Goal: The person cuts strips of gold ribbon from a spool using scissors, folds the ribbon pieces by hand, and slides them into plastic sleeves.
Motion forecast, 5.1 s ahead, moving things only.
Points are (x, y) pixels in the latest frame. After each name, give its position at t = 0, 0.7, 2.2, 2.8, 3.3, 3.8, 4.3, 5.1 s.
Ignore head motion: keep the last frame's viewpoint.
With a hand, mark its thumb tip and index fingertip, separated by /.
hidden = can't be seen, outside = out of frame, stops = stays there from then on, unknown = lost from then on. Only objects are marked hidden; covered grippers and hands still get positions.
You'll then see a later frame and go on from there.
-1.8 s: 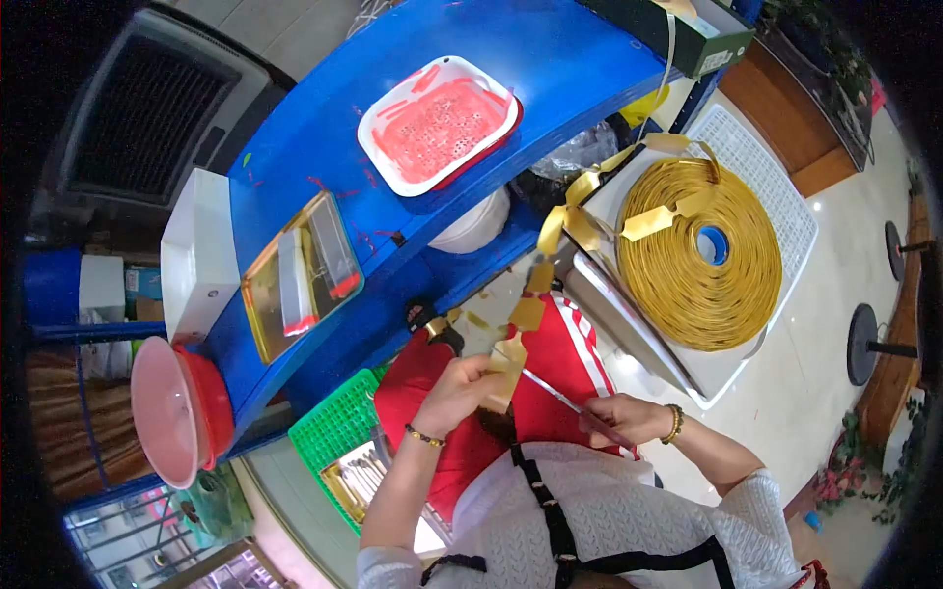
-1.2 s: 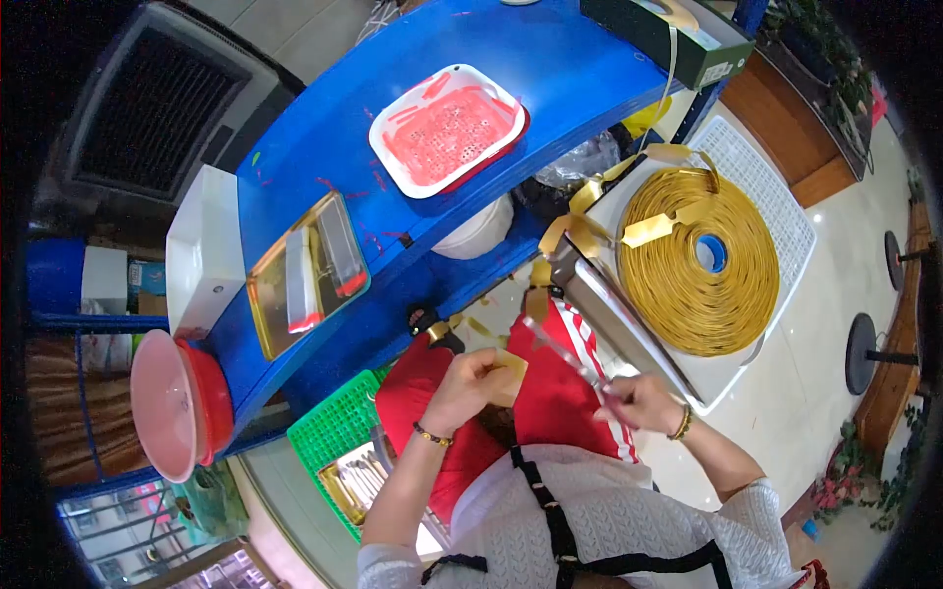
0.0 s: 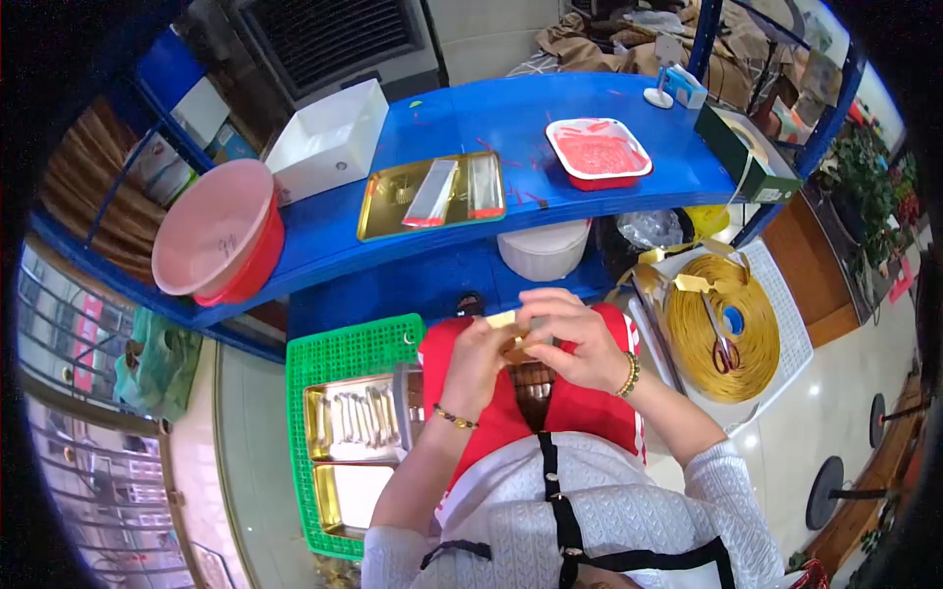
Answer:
gold ribbon strip: (508, 331) (477, 327) (420, 347) (516, 363) (427, 351) (516, 355) (449, 352) (475, 340)
left hand: (507, 323)/(516, 317) (505, 322)/(530, 330) (363, 296)/(393, 301) (526, 347)/(554, 356) (358, 293)/(399, 291) (543, 365)/(546, 338) (402, 301)/(428, 296) (484, 327)/(505, 317)
right hand: (531, 350)/(535, 341) (523, 411)/(507, 317) (543, 413)/(531, 407) (526, 344)/(513, 327) (539, 423)/(532, 419) (524, 357)/(514, 343) (548, 426)/(540, 424) (527, 406)/(521, 369)

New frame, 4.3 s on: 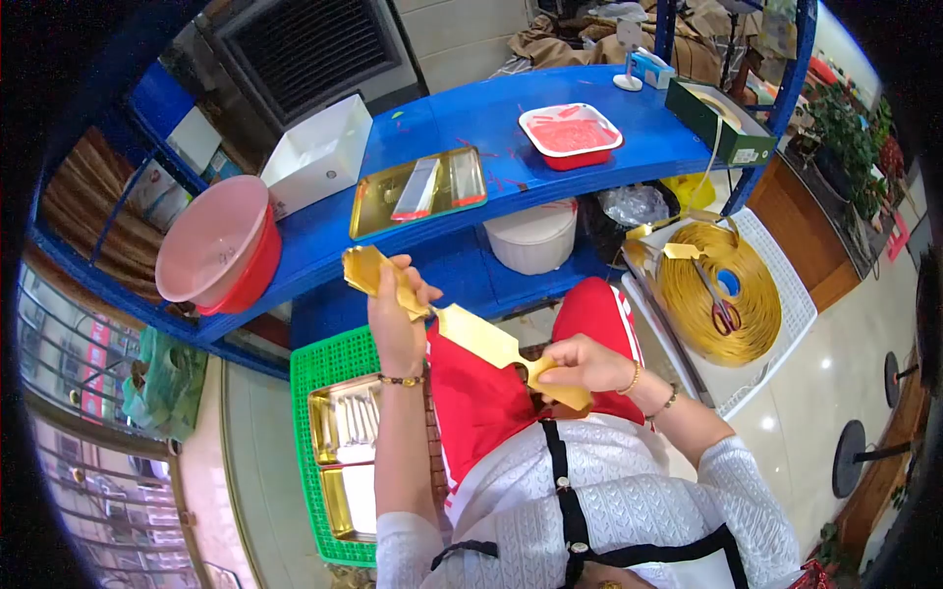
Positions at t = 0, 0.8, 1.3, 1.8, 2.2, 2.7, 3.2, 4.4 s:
gold ribbon strip: (435, 312) (460, 301) (499, 309) (499, 327) (527, 345) (514, 369) (515, 382) (519, 387)
left hand: (386, 266)/(411, 261) (466, 283)/(485, 274) (487, 301)/(526, 296) (522, 337)/(531, 330) (544, 365)/(552, 354) (527, 362)/(536, 350) (530, 373)/(533, 376) (533, 369)/(537, 381)
right hand: (543, 383)/(534, 384) (519, 365)/(510, 330) (554, 266)/(506, 297) (525, 327)/(520, 294) (525, 330)/(519, 292) (539, 361)/(520, 335) (531, 365)/(526, 347) (522, 356)/(523, 349)

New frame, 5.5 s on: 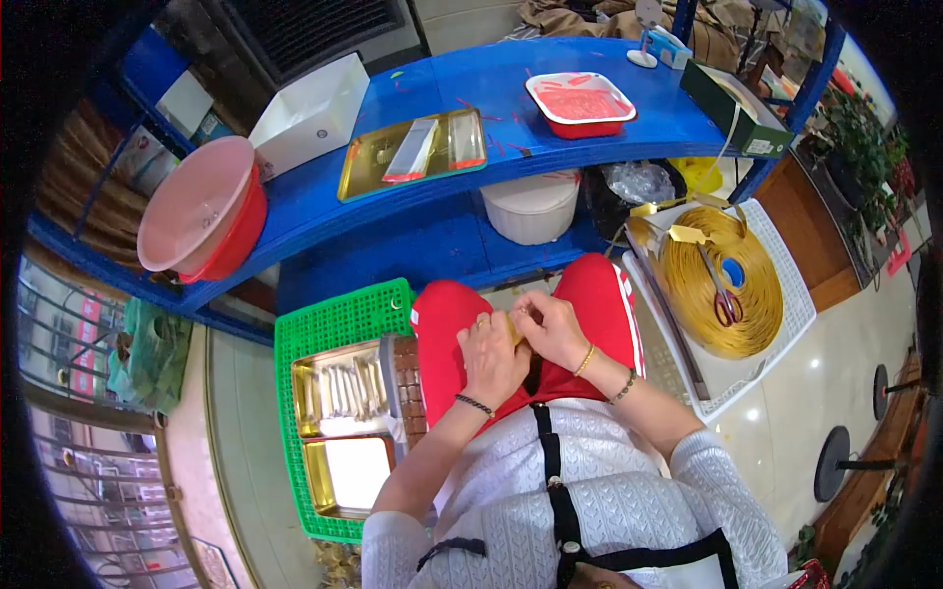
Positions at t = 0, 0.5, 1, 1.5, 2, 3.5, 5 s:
gold ribbon strip: (514, 333) (507, 354) (517, 365) (517, 374) (516, 381) (498, 273) (538, 188)
left hand: (516, 338)/(505, 320) (506, 342)/(507, 338) (526, 352)/(527, 343) (537, 362)/(542, 368) (533, 363)/(539, 375) (478, 244)/(491, 244) (446, 146)/(442, 154)
right hand: (518, 312)/(521, 309) (516, 326)/(522, 313) (522, 323)/(524, 312) (525, 345)/(509, 327) (516, 343)/(512, 347) (507, 289)/(513, 275) (548, 206)/(555, 209)

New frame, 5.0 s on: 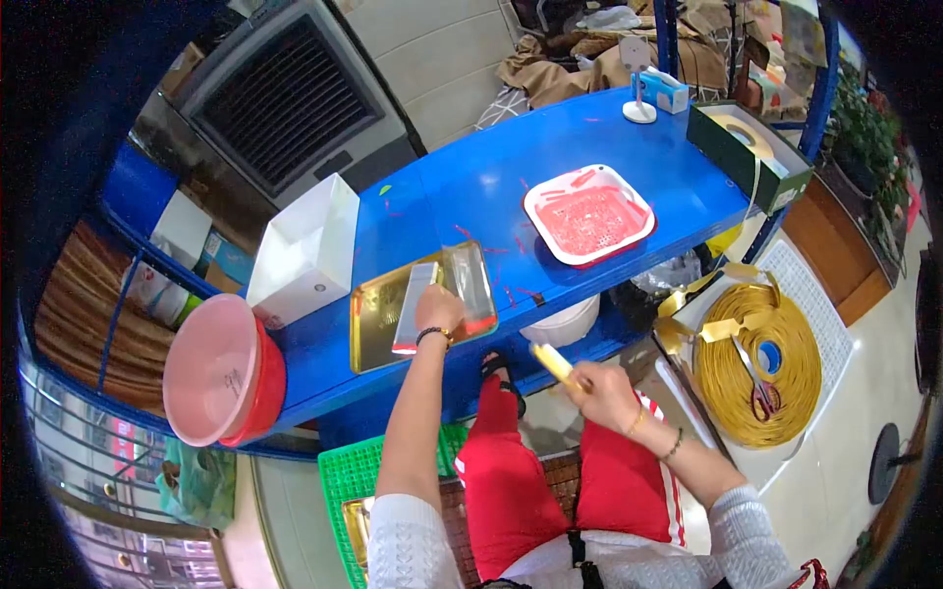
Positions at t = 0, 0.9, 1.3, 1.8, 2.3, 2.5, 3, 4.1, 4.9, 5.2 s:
gold ribbon strip: (557, 365) (502, 490) (516, 519) (518, 508) (517, 494) (515, 490) (510, 485) (498, 479) (492, 482) (473, 480)
clear plastic sleeve: (423, 302) (480, 507) (470, 487) (458, 474) (474, 477) (478, 478) (481, 473) (491, 481) (488, 487) (476, 487)
left hand: (451, 299)/(449, 306) (488, 503)/(494, 511) (476, 493)/(486, 499) (476, 482)/(485, 482) (485, 476)/(495, 474) (495, 478)/(504, 474) (505, 474)/(512, 474) (488, 463)/(515, 460) (501, 475)/(520, 468) (471, 469)/(489, 462)
right hand: (569, 387)/(578, 386) (519, 499)/(521, 494) (537, 530)/(540, 523) (539, 521)/(544, 518) (538, 508)/(542, 503) (535, 507)/(539, 501) (530, 498)/(534, 493) (527, 501)/(516, 491) (524, 502)/(513, 491) (543, 496)/(540, 484)

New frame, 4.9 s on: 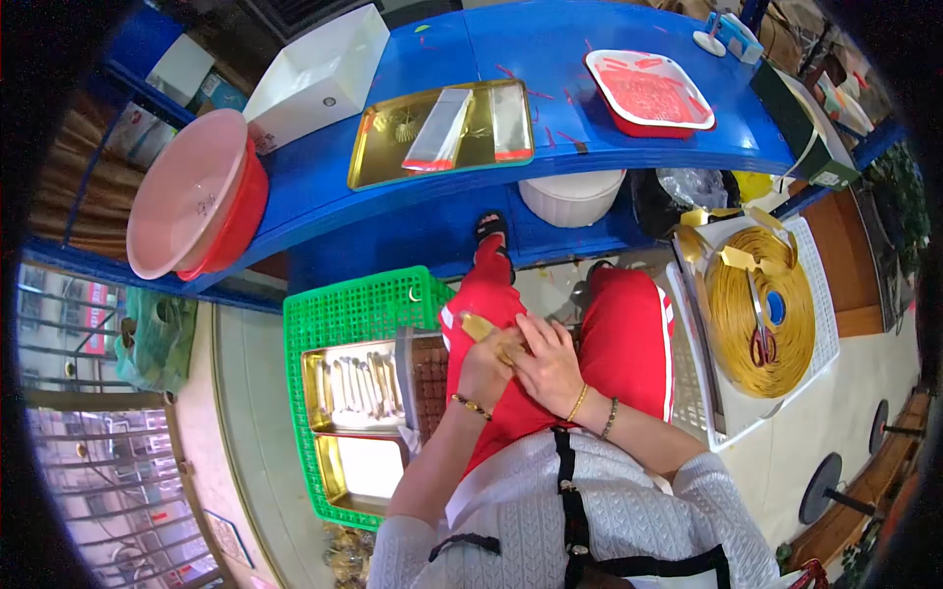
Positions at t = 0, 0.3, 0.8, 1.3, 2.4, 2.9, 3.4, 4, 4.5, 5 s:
gold ribbon strip: (488, 336) (465, 331) (522, 319) (501, 299) (463, 333) (471, 326) (474, 322) (476, 328) stops
clear plastic sleeve: (488, 336) (470, 336) (522, 319) (501, 299) (463, 333) (472, 328) stops
left hand: (497, 330)/(519, 327) (466, 315)/(486, 313) (523, 353)/(529, 355) (506, 337)/(513, 336) (481, 367)/(482, 357) (486, 363)/(488, 359) (494, 349)/(501, 349) (472, 370)/(466, 360) (478, 386)/(482, 366) (481, 376)/(481, 372)
right hand: (523, 365)/(513, 348) (549, 360)/(549, 344) (538, 363)/(537, 364) (707, 330)/(707, 326) (490, 385)/(491, 380) (762, 177)/(776, 193) (624, 223)/(625, 196) (518, 367)/(507, 362) (515, 366)/(502, 352) (511, 368)/(507, 362)

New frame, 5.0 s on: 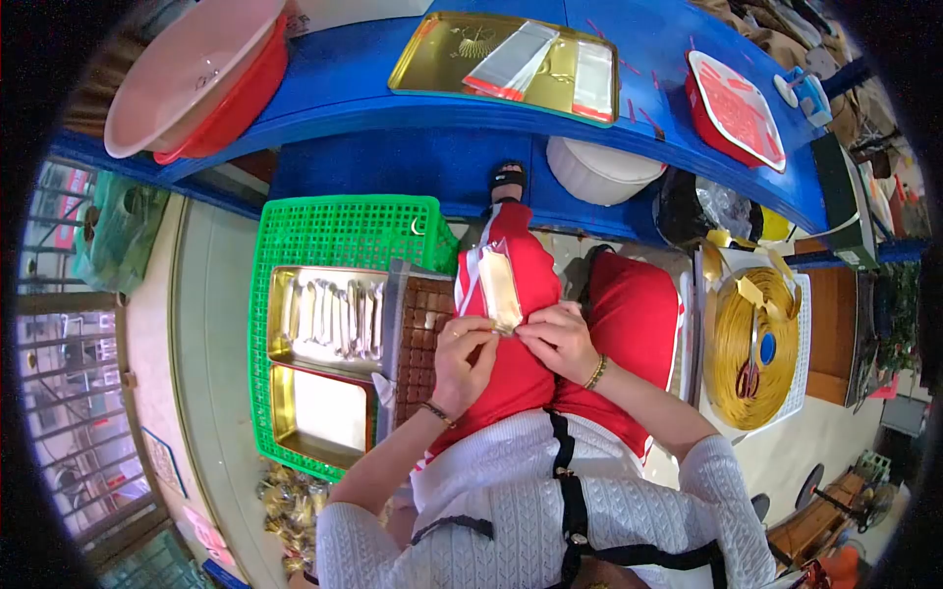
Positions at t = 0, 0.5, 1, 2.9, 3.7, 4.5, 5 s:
red-handled scissors: (750, 362) (750, 362) (750, 362) (750, 362) (753, 358) (680, 399) (698, 395)
large spool of gold ribbon: (756, 349) (756, 349) (756, 349) (756, 349) (756, 349) (783, 353) (778, 353)
left hand: (493, 341)/(495, 337) (490, 333)/(487, 333) (489, 327)/(480, 329) (358, 277)/(346, 257) (714, 281)/(732, 278) (743, 323)/(738, 325) (733, 335)/(726, 337)
right hand: (528, 340)/(526, 333) (524, 330)/(527, 331) (524, 331)/(525, 333) (763, 409)/(763, 424) (753, 384)/(761, 380) (675, 432)/(670, 422) (700, 412)/(691, 413)

